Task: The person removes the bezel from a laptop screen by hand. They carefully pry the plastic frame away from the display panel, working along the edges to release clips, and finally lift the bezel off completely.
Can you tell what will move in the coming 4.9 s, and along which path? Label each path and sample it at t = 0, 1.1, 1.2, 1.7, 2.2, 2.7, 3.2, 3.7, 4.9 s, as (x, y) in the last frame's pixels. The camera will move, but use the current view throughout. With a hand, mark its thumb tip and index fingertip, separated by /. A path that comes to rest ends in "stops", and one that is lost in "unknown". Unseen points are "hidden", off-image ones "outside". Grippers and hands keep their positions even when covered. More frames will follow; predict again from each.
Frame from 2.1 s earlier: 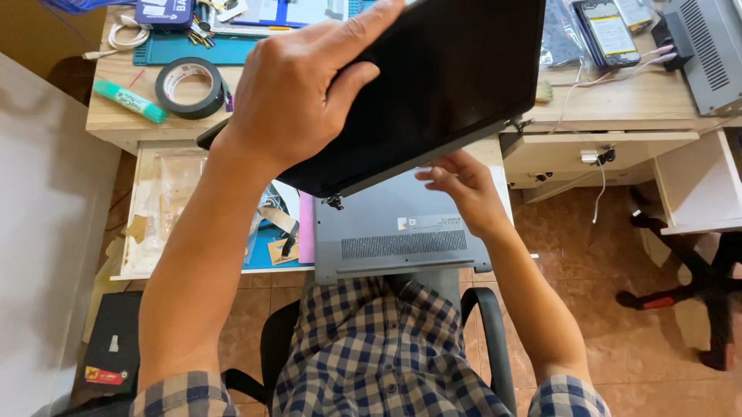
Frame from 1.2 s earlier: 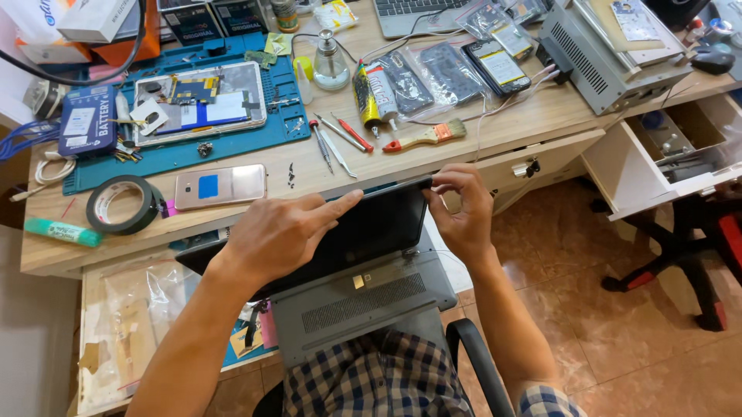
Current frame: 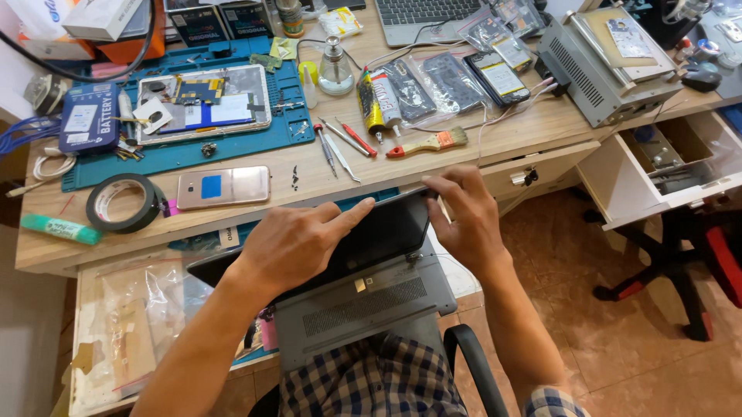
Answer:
black laptop screen assembly with bezel: (333, 246) (310, 267) (310, 267) (309, 269) (300, 269) (300, 268) (309, 268) (305, 269) (331, 249)
left hand: (341, 226)/(371, 200) (214, 283)/(182, 285) (212, 284)/(181, 288) (209, 288)/(183, 291) (198, 281)/(187, 264) (205, 279)/(190, 272) (273, 262)/(267, 261) (271, 260)/(271, 260) (315, 230)/(292, 229)
right hand: (428, 196)/(425, 179) (398, 219)/(406, 203) (398, 222)/(406, 206) (398, 224)/(408, 208) (317, 247)/(298, 240) (306, 258)/(294, 243) (294, 252)/(292, 248) (292, 257)/(279, 258) (479, 226)/(494, 205)

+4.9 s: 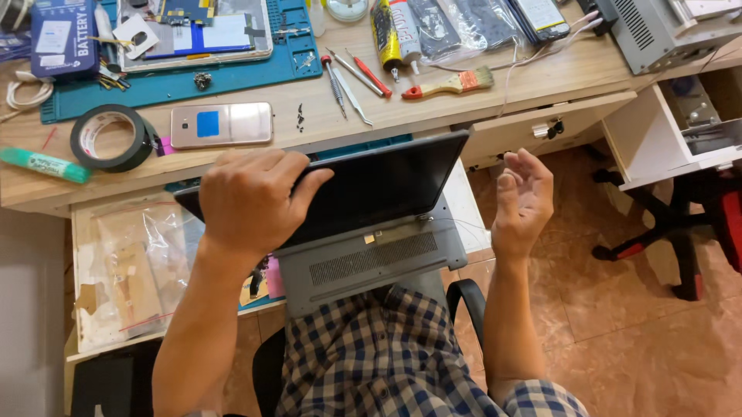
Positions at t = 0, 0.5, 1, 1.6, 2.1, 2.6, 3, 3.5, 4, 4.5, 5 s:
black laptop screen assembly with bezel: (342, 193) (341, 143) (330, 168) (340, 223) (333, 215) (338, 214) (342, 216) (330, 221) stops
left hand: (325, 171)/(299, 169) (232, 158)/(243, 179) (331, 224)/(330, 211) (275, 226)/(230, 217) (271, 215)/(229, 209) (270, 206)/(245, 198) (281, 206)/(271, 194) (282, 207)/(276, 197) (282, 211)/(276, 205) stops
right hand: (505, 176)/(524, 152) (453, 252)/(575, 260) (390, 178)/(385, 143) (390, 206)/(366, 185) (388, 205)/(365, 186) (389, 204)/(365, 185) (386, 204)/(367, 181) (319, 202)/(322, 192) (278, 201)/(284, 205) (281, 202)/(287, 209) (293, 201)/(292, 209)

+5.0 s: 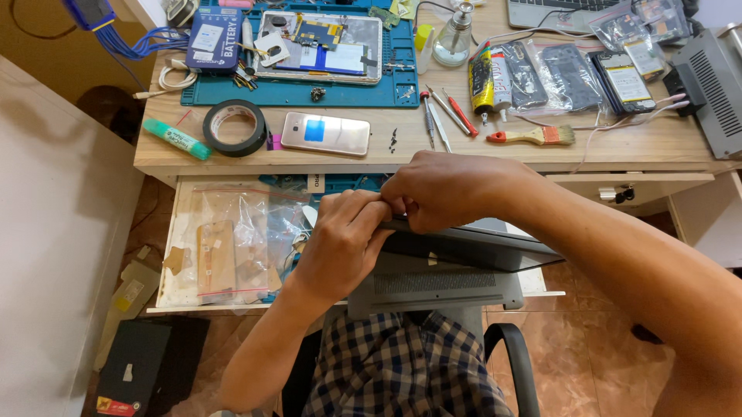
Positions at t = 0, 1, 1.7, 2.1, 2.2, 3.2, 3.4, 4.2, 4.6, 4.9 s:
black laptop screen assembly with bezel: (435, 243) (448, 236) (470, 246) (473, 246) (473, 246) (482, 230) (480, 230) stops
left hand: (391, 225)/(391, 216) (470, 245)/(464, 224) (512, 250)/(514, 235) (513, 251)/(518, 238) (508, 254)/(514, 240) (506, 226)/(509, 214) (506, 227)/(507, 215) (543, 233)/(549, 224) stops
right hand: (411, 216)/(404, 223) (527, 233)/(532, 235) (571, 240)/(529, 245) (562, 242)/(537, 246) (560, 242)/(532, 245) (597, 236)/(596, 236) (594, 234)/(602, 233) (581, 239)/(596, 238) stops

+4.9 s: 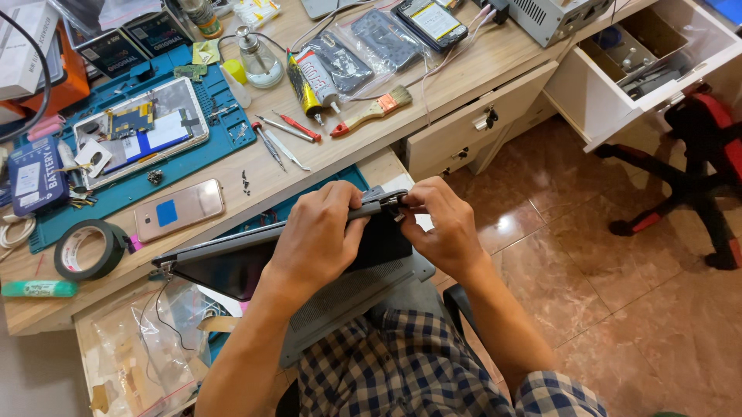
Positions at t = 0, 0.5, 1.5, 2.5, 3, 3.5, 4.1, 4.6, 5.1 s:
black laptop screen assembly with bezel: (296, 249) (287, 249) (283, 254) (283, 255) (280, 255) (275, 213) (275, 221) (227, 234) (242, 233)
left hand: (366, 218)/(360, 209) (361, 213)/(353, 206) (357, 208)/(351, 199) (360, 212)/(351, 201) (356, 211)/(348, 202) (189, 222)/(152, 231) (197, 274)/(165, 258) (223, 185)/(237, 174) (240, 189)/(242, 172)
right hand: (405, 206)/(405, 199) (393, 195)/(399, 183) (398, 205)/(407, 178) (398, 218)/(407, 193) (397, 223)/(406, 198) (371, 172)/(389, 125) (340, 169)/(361, 117) (305, 162)/(296, 139) (291, 143)/(320, 155)

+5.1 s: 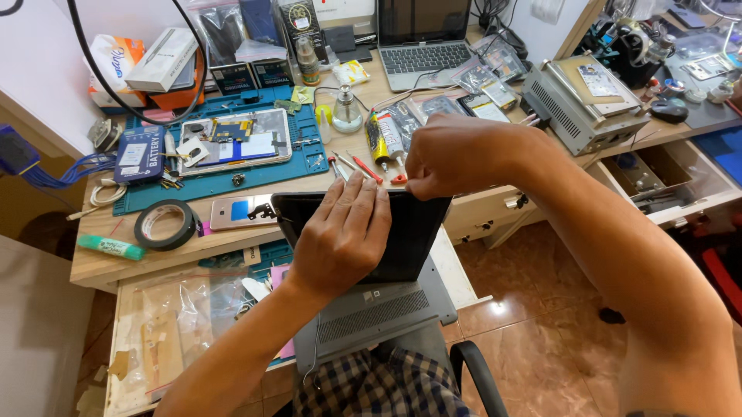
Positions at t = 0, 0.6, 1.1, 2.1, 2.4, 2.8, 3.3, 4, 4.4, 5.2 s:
black laptop screen assembly with bezel: (362, 235) (359, 231) (361, 227) (371, 213) (366, 211) (361, 215) (355, 218) (350, 238) (336, 248) (339, 250)
left hand: (382, 203)/(386, 192) (385, 206)/(384, 195) (408, 197)/(409, 185) (423, 188)/(424, 180) (419, 177)/(416, 178) (420, 179)/(412, 183) (413, 180)/(406, 182) (260, 224)/(240, 232) (255, 240)/(229, 239) (307, 241)/(309, 231)
right hand: (412, 181)/(426, 195) (428, 184)/(423, 193) (443, 186)/(411, 192) (448, 196)/(442, 171) (438, 204)/(430, 188) (434, 221)/(425, 211) (431, 226)/(426, 205) (421, 228)/(428, 212) (405, 230)/(407, 220) (408, 232)/(412, 217)

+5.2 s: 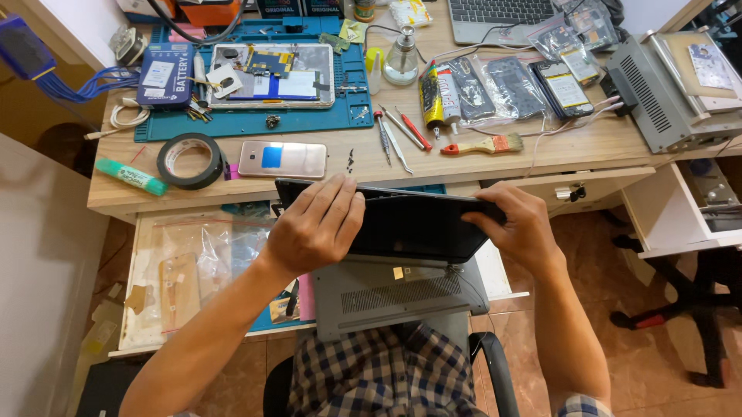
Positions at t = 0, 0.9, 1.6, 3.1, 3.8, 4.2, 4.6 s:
left hand: (359, 209)/(362, 197) (372, 204)/(378, 190) stops
right hand: (466, 212)/(475, 196) (466, 208)/(470, 191) (420, 202)/(420, 194) (421, 211)/(421, 192) (433, 189)/(440, 192) (422, 188)/(446, 194) (435, 193)/(434, 197)

